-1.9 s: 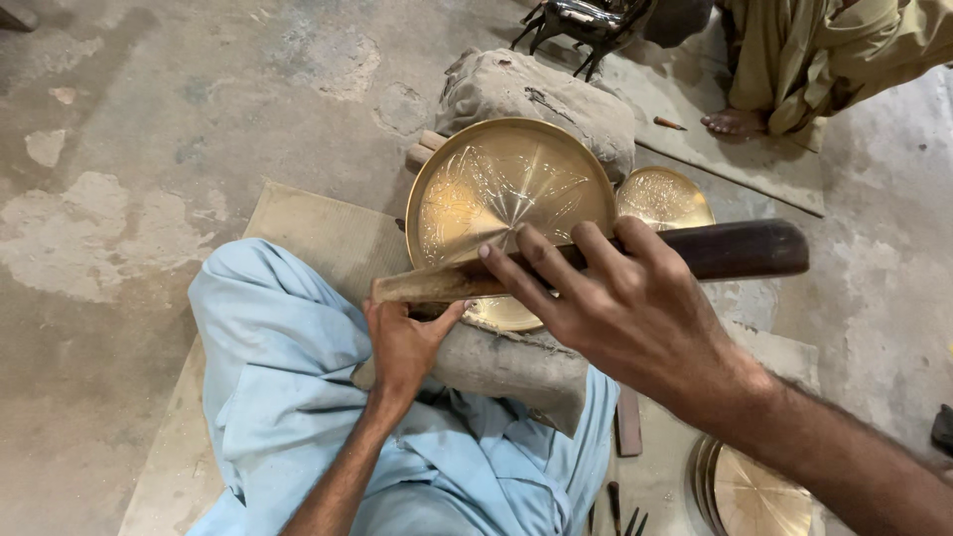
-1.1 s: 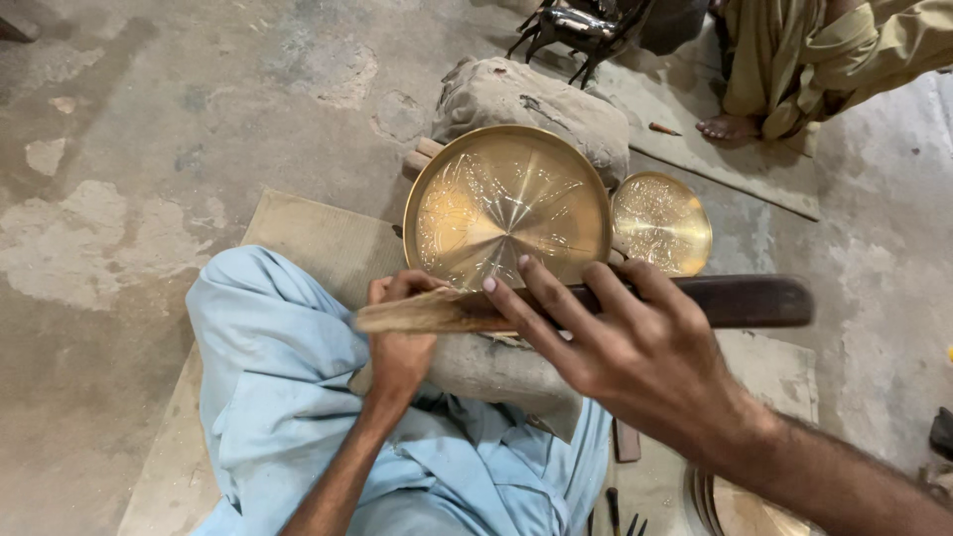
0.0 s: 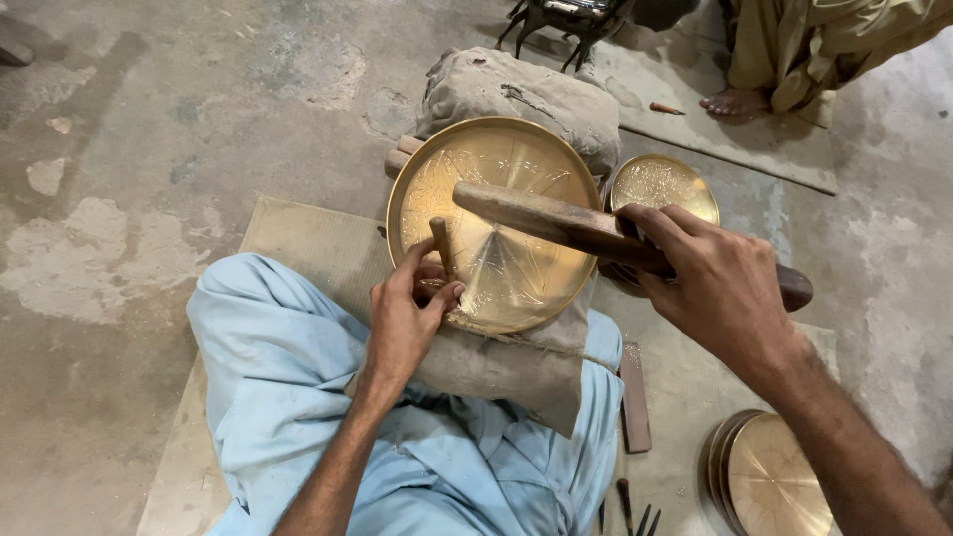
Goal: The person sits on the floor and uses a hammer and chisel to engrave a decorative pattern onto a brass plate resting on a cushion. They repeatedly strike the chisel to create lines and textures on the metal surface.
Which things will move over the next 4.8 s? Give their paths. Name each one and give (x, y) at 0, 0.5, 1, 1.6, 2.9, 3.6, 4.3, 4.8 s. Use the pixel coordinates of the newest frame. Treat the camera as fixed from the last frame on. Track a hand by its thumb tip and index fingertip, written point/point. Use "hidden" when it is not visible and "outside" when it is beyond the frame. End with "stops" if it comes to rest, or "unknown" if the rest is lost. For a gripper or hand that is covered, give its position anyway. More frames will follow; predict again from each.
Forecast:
long wooden mallet stick: (625, 241) (593, 228) (574, 206) (586, 211) (613, 271) (622, 352) (611, 331) (616, 304)
small engraving chisel: (447, 256) (444, 259) (443, 260) (438, 263) (519, 293) (531, 308) (525, 301) (506, 275)
left hand: (460, 286)/(438, 240) (463, 288)/(435, 239) (462, 289)/(434, 248) (463, 289)/(433, 251) (497, 308)/(529, 275) (501, 321)/(533, 302) (496, 297)/(526, 285) (488, 302)/(502, 261)
right hand: (641, 267)/(627, 213) (611, 267)/(600, 194) (600, 239)/(570, 170) (580, 221)/(539, 174) (621, 327)/(652, 283) (636, 388)/(664, 346) (636, 379)/(657, 324) (641, 350)/(638, 275)

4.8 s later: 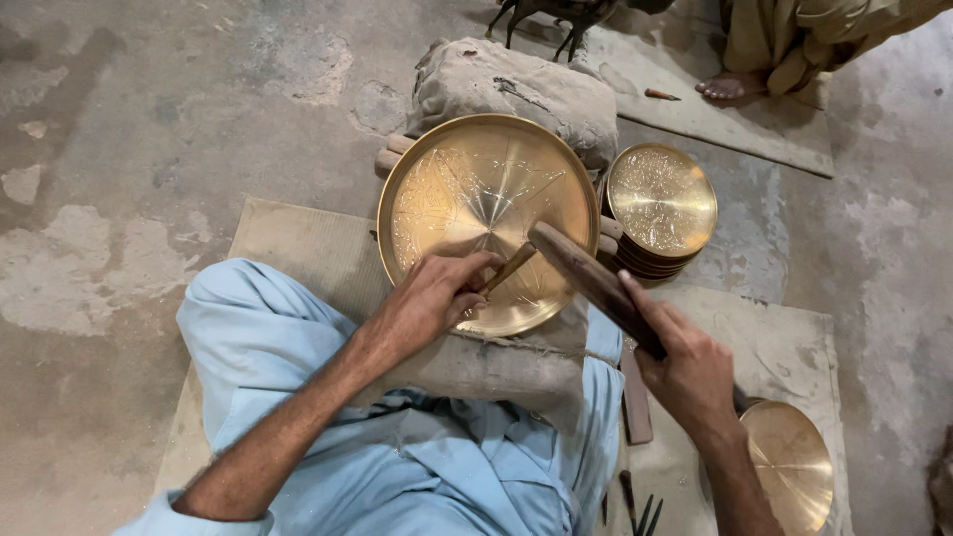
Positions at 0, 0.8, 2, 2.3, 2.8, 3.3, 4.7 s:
long wooden mallet stick: (614, 301) (608, 223) (622, 292) (629, 273) (624, 228) (687, 262) (633, 270)
small engraving chisel: (502, 274) (463, 255) (504, 278) (461, 237) (392, 232) (475, 261) (511, 264)
left hand: (484, 302)/(498, 260) (477, 289)/(460, 244) (485, 306)/(501, 262) (461, 267)/(466, 222) (408, 269)/(385, 217) (478, 293)/(479, 231) (491, 294)/(509, 250)
right hand: (639, 346)/(635, 271) (623, 276)/(617, 195) (635, 337)/(639, 267) (621, 332)/(640, 286) (588, 262)/(616, 234) (589, 298)/(614, 278) (643, 318)/(658, 256)

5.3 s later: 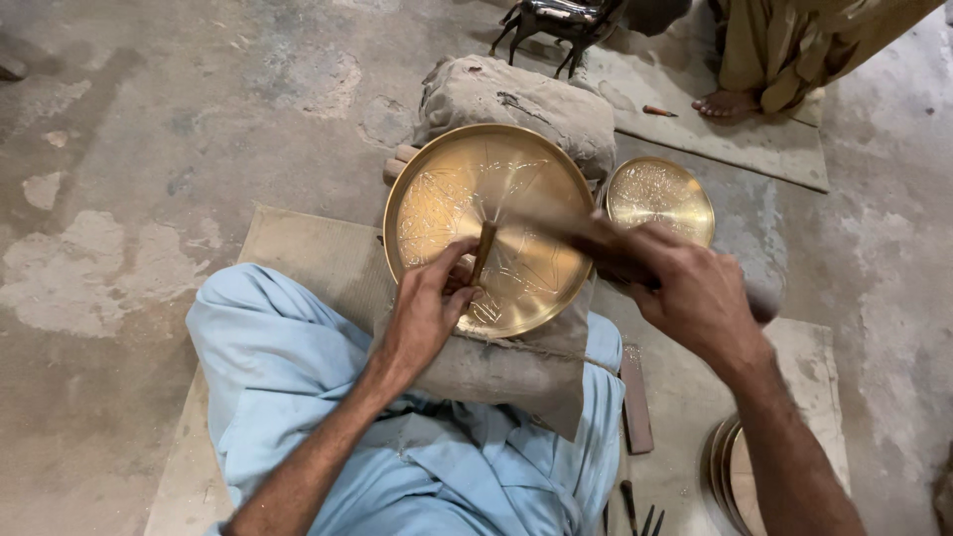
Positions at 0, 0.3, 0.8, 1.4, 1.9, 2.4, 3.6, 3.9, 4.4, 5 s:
long wooden mallet stick: (633, 258) (617, 239) (630, 262) (632, 273) (630, 285) (617, 333) (617, 313) (616, 289) (627, 227) (622, 230)
small engraving chisel: (481, 259) (469, 259) (484, 261) (485, 261) (501, 269) (524, 299) (469, 262) stops
left hand: (479, 290)/(480, 241) (472, 288)/(463, 243) (481, 295)/(487, 243) (489, 294)/(485, 244) (492, 298)/(503, 247) (496, 308)/(529, 284) (477, 294)/(467, 245) (477, 293)/(464, 249) (475, 292)/(461, 248) (473, 294)/(455, 248)
right hand: (630, 280)/(605, 214) (618, 266)/(587, 199) (637, 289)/(617, 224) (646, 302)/(627, 238) (645, 311)/(631, 243) (638, 373)/(655, 313) (633, 374)/(642, 308) (636, 323)/(615, 256) (628, 247)/(586, 191) (616, 266)/(587, 201)

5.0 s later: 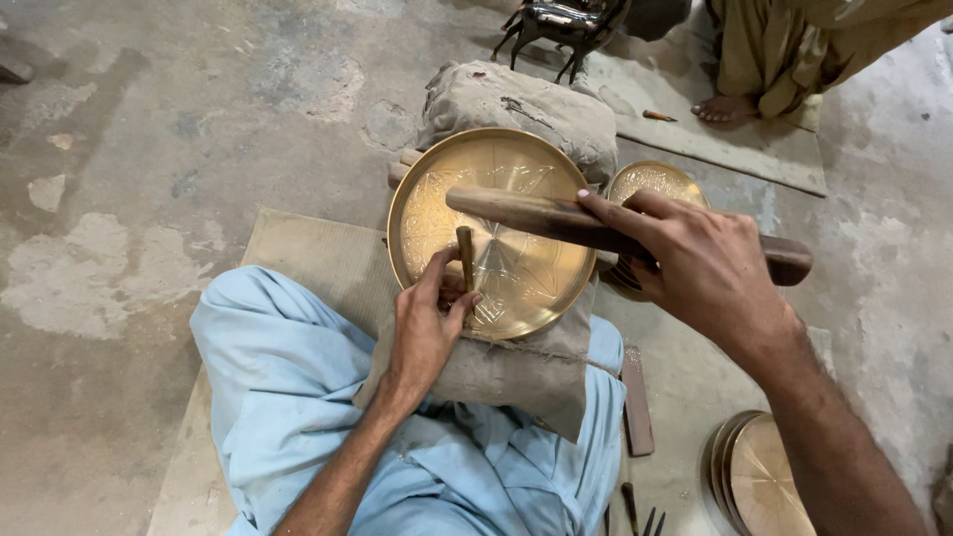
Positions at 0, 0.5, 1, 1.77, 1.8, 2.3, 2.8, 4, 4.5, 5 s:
long wooden mallet stick: (625, 231) (640, 254) (627, 314) (614, 343) (617, 343) (613, 346) (627, 305) (618, 221) (587, 191) (579, 192)
small engraving chisel: (468, 265) (482, 264) (519, 286) (522, 296) (522, 296) (524, 306) (503, 276) (453, 264) stops
left hand: (477, 295)/(459, 249) (485, 300)/(477, 251) (496, 313)/(514, 267) (497, 306)/(527, 280) (497, 306)/(528, 280) (494, 303)/(528, 286) (489, 306)/(503, 265) (470, 292)/(447, 253) (472, 294)/(444, 253) (474, 295)/(443, 260)
right hand: (619, 267)/(590, 202) (644, 278)/(611, 215) (643, 359)/(648, 289) (621, 400)/(643, 340) (621, 399)/(644, 340) (626, 394)/(647, 336) (641, 344)/(638, 277) (635, 241)/(581, 192) (611, 219)/(574, 165) (600, 215)/(557, 169)

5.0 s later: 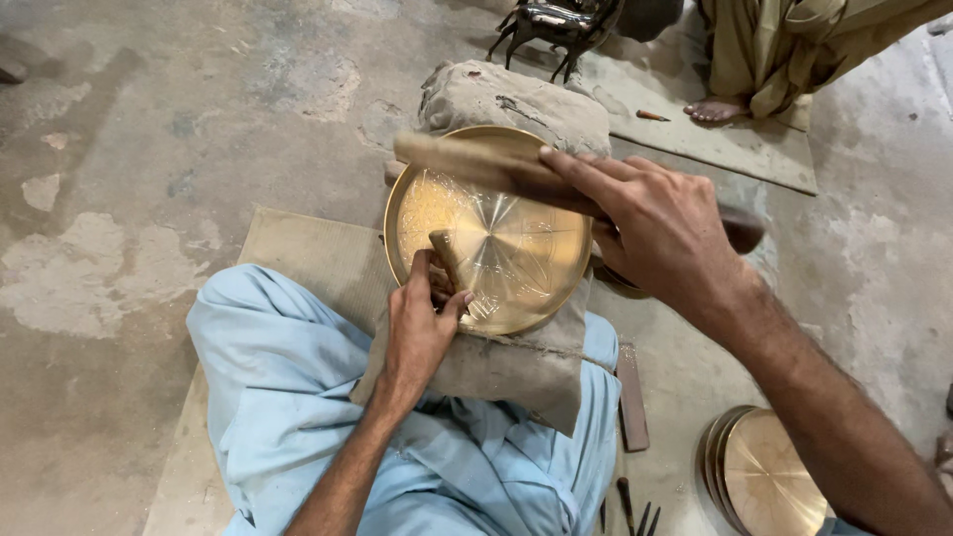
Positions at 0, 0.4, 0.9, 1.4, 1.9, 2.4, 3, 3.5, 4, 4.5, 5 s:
long wooden mallet stick: (578, 189) (605, 200) (614, 216) (684, 292) (635, 301) (615, 330) (640, 312) (627, 310) (622, 300) (616, 252) (614, 224)
small engraving chisel: (450, 265) (450, 266) (459, 264) (503, 268) (519, 281) (521, 287) (520, 284) (514, 282) (509, 274) (468, 256) (438, 264)
left hand: (473, 292)/(442, 257) (474, 290)/(443, 255) (474, 290)/(452, 255) (485, 295)/(507, 252) (492, 299)/(526, 262) (494, 295)/(526, 270) (487, 299)/(519, 267) (488, 305)/(513, 267) (483, 299)/(507, 259) (465, 286)/(467, 239) (456, 292)/(428, 252)
right hand: (598, 212)/(556, 165) (590, 204)/(543, 175) (614, 232)/(561, 189) (568, 338)/(585, 309) (629, 350)/(657, 305) (623, 368)/(647, 310) (626, 361)/(655, 309) (631, 359)/(651, 298) (632, 339)/(640, 276) (626, 281)/(608, 217) (610, 234)/(558, 188)

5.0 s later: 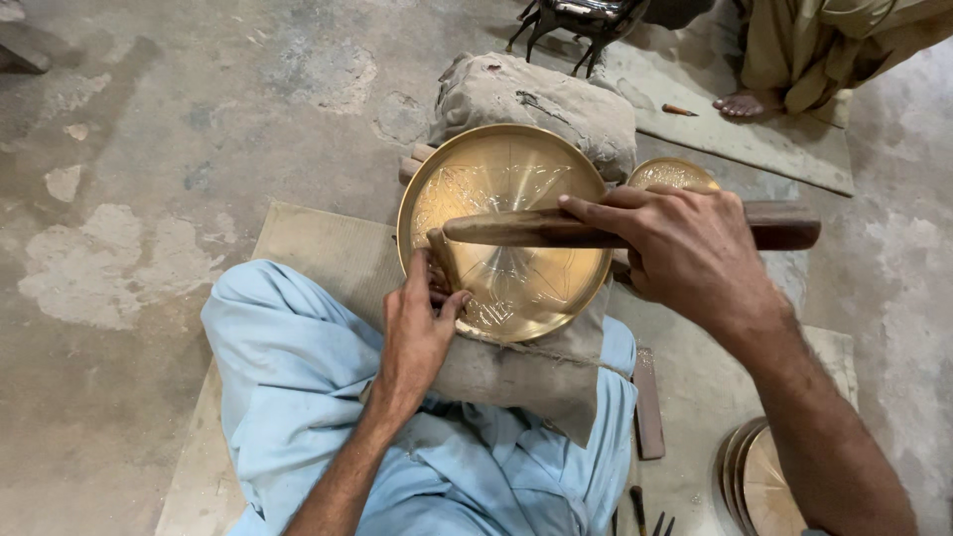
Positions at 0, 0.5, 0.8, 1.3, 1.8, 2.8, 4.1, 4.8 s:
long wooden mallet stick: (628, 228) (612, 195) (634, 240) (585, 185) (607, 218) (625, 375) (637, 351) (598, 430)
small engraving chisel: (447, 265) (457, 262) (458, 262) (458, 261) (482, 264) (506, 269) (519, 300) (518, 340)
left hand: (465, 294)/(437, 253) (471, 290)/(455, 249) (471, 290)/(448, 246) (471, 290)/(449, 246) (482, 295)/(480, 244) (494, 293)/(516, 246) (485, 307)/(526, 283) (483, 327)/(522, 321)
right hand: (624, 238)/(571, 190) (635, 233)/(599, 161) (630, 266)/(591, 207) (614, 233)/(584, 164) (624, 275)/(620, 199) (625, 423)/(647, 361) (613, 417)/(642, 350) (554, 468)/(601, 419)

